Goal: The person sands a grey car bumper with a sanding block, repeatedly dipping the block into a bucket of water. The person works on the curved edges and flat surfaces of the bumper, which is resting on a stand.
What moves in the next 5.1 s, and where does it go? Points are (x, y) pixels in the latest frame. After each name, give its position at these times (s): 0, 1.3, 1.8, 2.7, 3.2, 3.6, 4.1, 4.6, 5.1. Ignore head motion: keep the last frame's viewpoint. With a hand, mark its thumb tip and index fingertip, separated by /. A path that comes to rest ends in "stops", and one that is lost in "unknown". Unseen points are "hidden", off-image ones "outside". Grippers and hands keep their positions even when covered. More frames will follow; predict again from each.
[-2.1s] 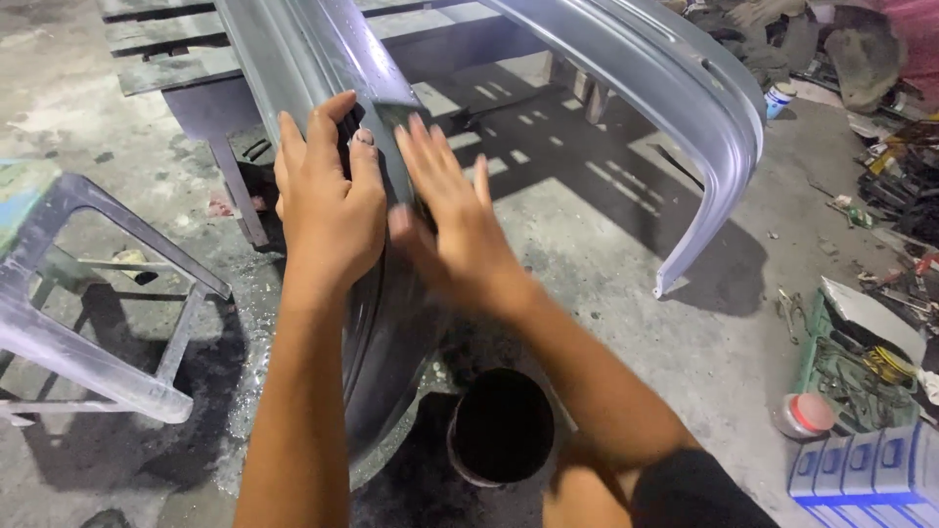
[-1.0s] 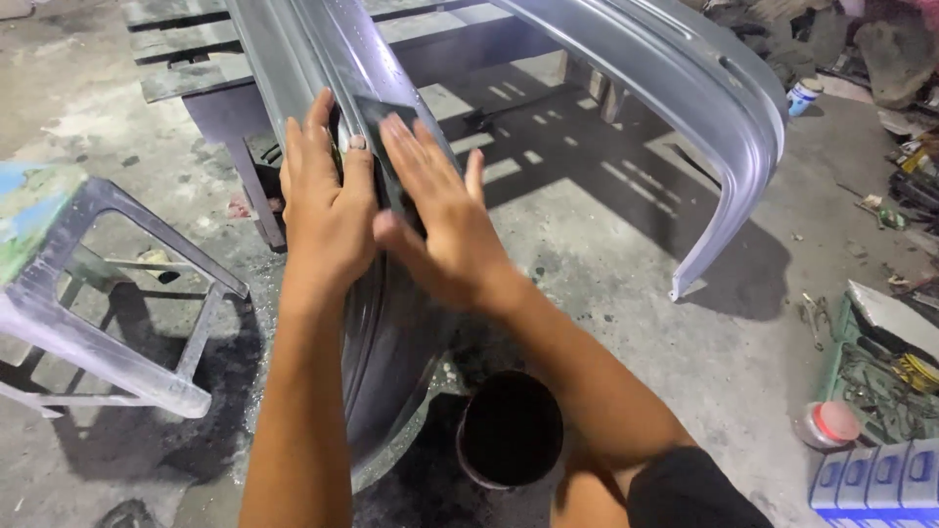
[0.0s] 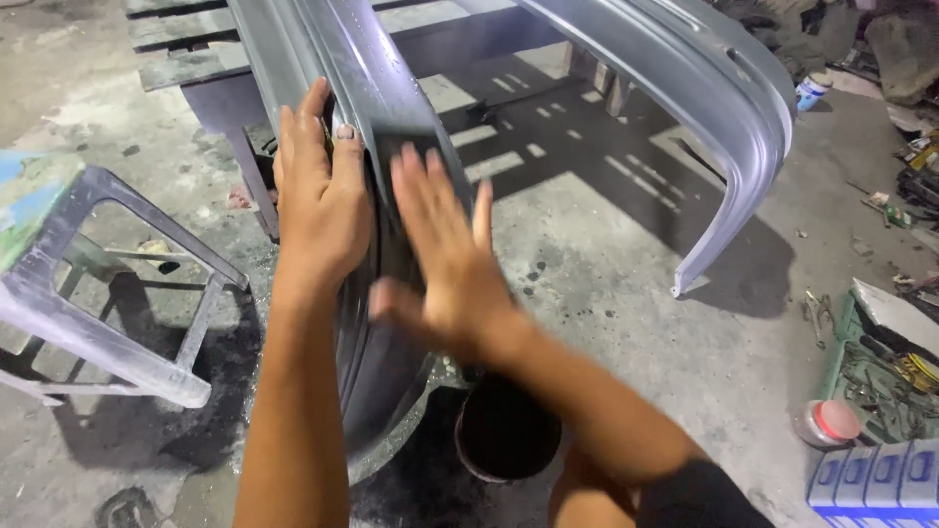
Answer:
dark sandpaper sanding block: (411, 161) (402, 135) (403, 124) (420, 152) (419, 153) (426, 241) (426, 231) (415, 250) (420, 173)
left hand: (343, 134)/(324, 80) (326, 126)/(331, 84) (324, 130)/(333, 84) (322, 126)/(332, 85) (323, 133)/(333, 88) (317, 125)/(330, 86) (299, 124)/(328, 86) (287, 135)/(329, 90) (284, 143)/(328, 93)
right hand: (374, 303)/(395, 174) (362, 285)/(381, 142) (361, 259)/(385, 128) (362, 297)/(395, 158) (366, 292)/(394, 159) (374, 387)/(407, 239) (378, 373)/(405, 229) (368, 385)/(396, 244) (368, 299)/(401, 171)

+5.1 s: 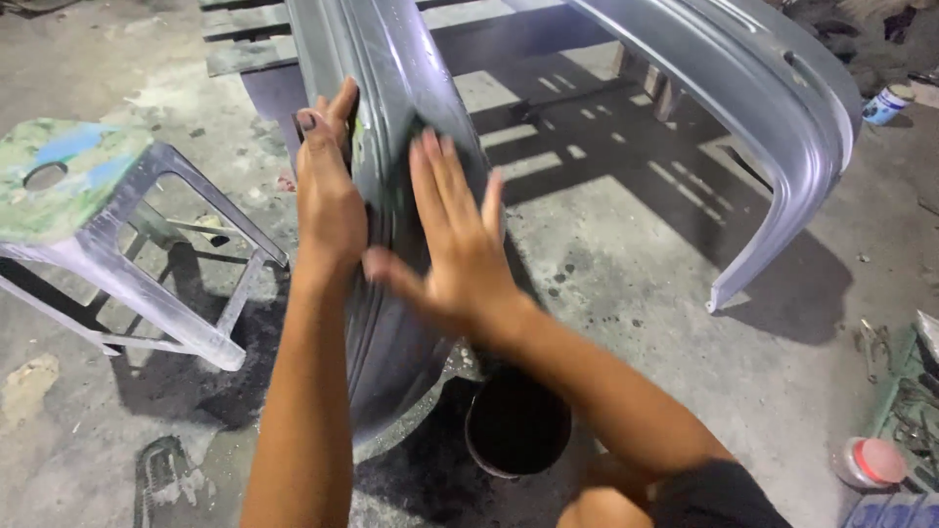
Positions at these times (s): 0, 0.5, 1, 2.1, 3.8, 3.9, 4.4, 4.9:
dark sandpaper sanding block: (431, 157) (408, 119) (451, 176) (434, 116) hidden (528, 385) (450, 146) (456, 161)
left hand: (306, 120)/(356, 82) (321, 124)/(355, 84) (373, 193)/(356, 138) (420, 272)/(355, 199) (421, 266)/(360, 199) (419, 273)/(361, 207) (400, 273)/(352, 208) (402, 275)/(349, 209)
right hand: (373, 269)/(416, 156) (367, 202)/(407, 110) (407, 286)/(429, 170) (406, 187)/(416, 97) (511, 421)/(509, 426) (510, 387)/(501, 399) (434, 128)/(454, 107) (423, 213)/(444, 147)

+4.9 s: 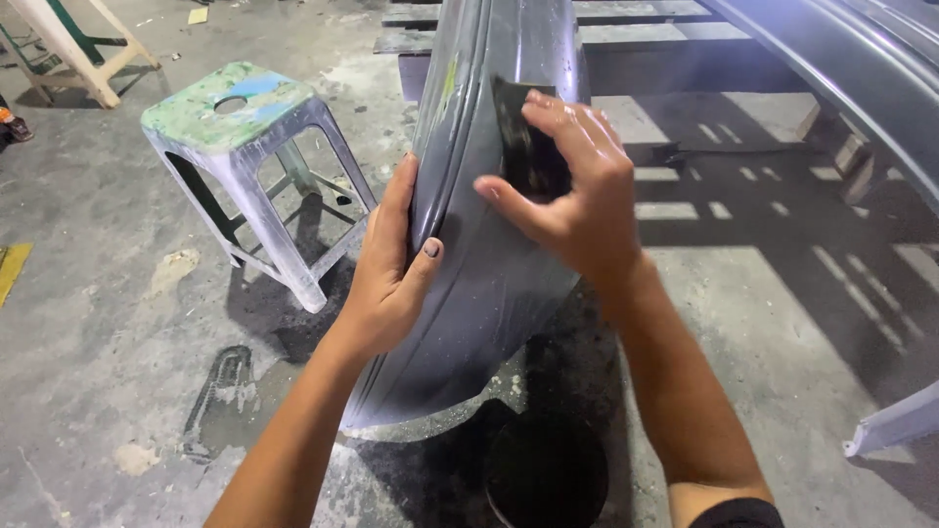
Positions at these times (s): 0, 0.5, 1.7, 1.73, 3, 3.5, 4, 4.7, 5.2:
dark sandpaper sanding block: (528, 135) (549, 141) (548, 132) (548, 126) (533, 136) (550, 121) (561, 90) (559, 104) (538, 164)
right hand: (476, 182)/(521, 118) (519, 194)/(529, 151) (532, 170)/(517, 148) (536, 162)/(520, 141) (503, 192)/(502, 180) (517, 181)/(512, 170) (536, 92)/(521, 93) (534, 126)/(519, 120) (504, 228)/(496, 219)

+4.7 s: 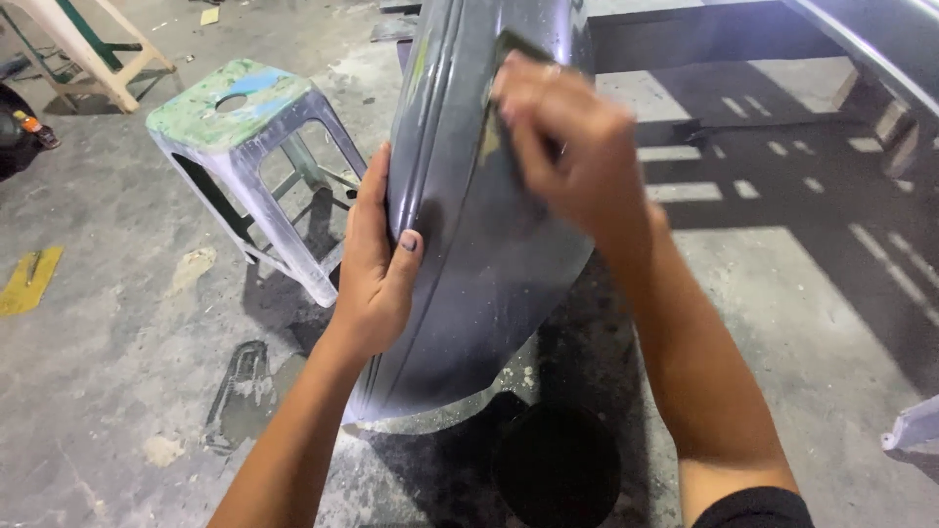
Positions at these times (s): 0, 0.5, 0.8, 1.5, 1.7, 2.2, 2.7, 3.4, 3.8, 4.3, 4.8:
dark sandpaper sanding block: (534, 81) (514, 150) (528, 76) (535, 81) (524, 84) (539, 83) (514, 113) (500, 150) (546, 85) (507, 155) (556, 129)
right hand: (508, 107)/(492, 101) (479, 222)/(470, 212) (510, 96)/(492, 105) (514, 85)/(499, 89) (508, 120)/(492, 114) (512, 69)/(497, 79) (491, 181)/(477, 184) (480, 224)/(472, 225) (512, 62)/(501, 64) (484, 233)/(472, 224) (523, 102)/(541, 140)

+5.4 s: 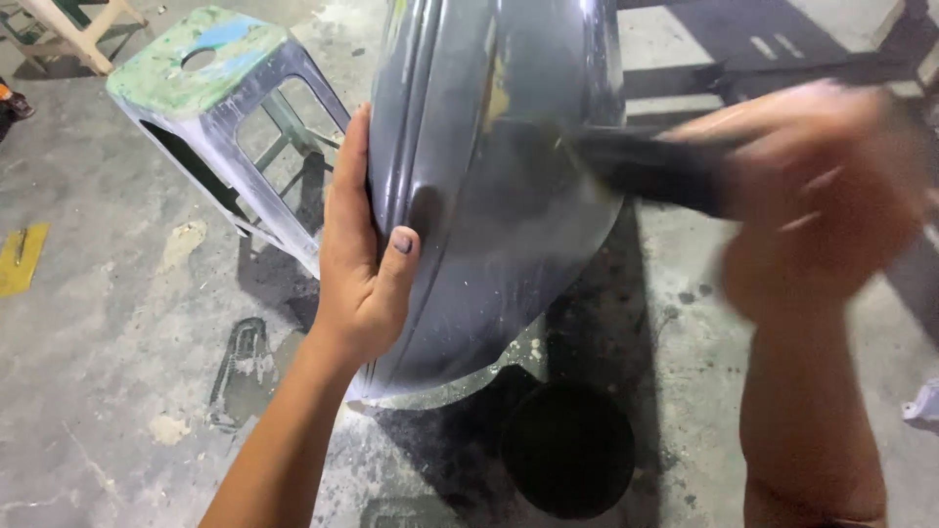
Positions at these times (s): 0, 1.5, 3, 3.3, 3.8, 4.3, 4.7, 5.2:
dark sandpaper sanding block: (653, 166) (532, 75) (521, 120) (524, 110) (528, 100) (523, 72) (517, 210) (526, 110)
left hand: (405, 229)/(358, 118) (370, 229)/(354, 120) (370, 233)/(356, 119) (370, 233)/(353, 120) (367, 233)/(351, 120) (368, 235)/(353, 120) (370, 232)/(351, 121) (376, 234)/(354, 126)
right hand: (795, 120)/(694, 122) (563, 183)/(497, 24) (501, 212)/(486, 91) (487, 191)/(485, 75) (492, 185)/(488, 62) (495, 144)/(500, 8) (487, 278)/(466, 186) (509, 183)/(495, 69)

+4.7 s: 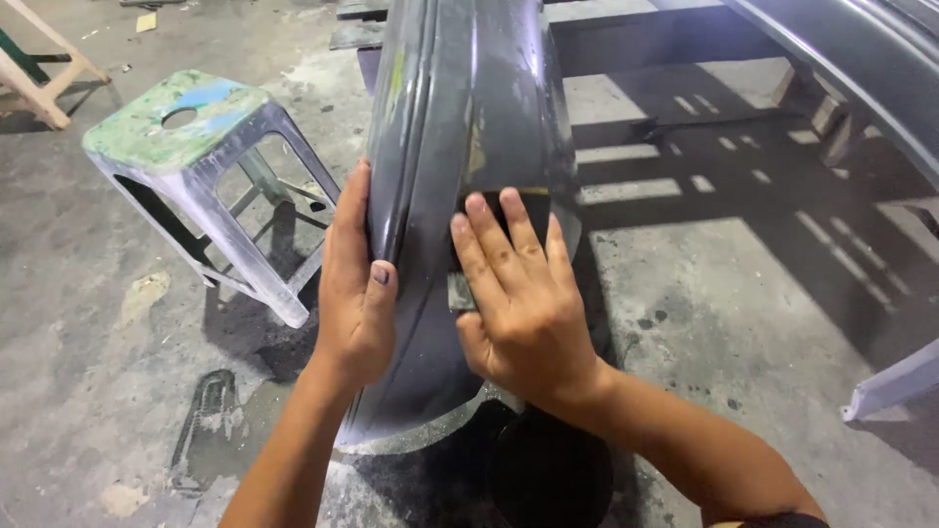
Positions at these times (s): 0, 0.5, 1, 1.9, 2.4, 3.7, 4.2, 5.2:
dark sandpaper sanding block: (499, 242) (503, 164) (498, 89) (496, 143) (528, 360) (571, 293) (534, 212) (507, 157)
left hand: (383, 263)/(360, 174) (387, 265)/(362, 178) (386, 264)/(362, 176) (391, 265)/(363, 177) (442, 246)/(373, 157) (493, 165)/(431, 53) (445, 256)/(360, 176) (415, 261)/(358, 168)
right hand: (476, 300)/(456, 224) (492, 220)/(477, 134) (512, 129)/(477, 63) (503, 197)/(483, 113) (554, 389)/(514, 346) (587, 286)/(591, 259) (543, 183)/(535, 178) (504, 248)/(478, 148)

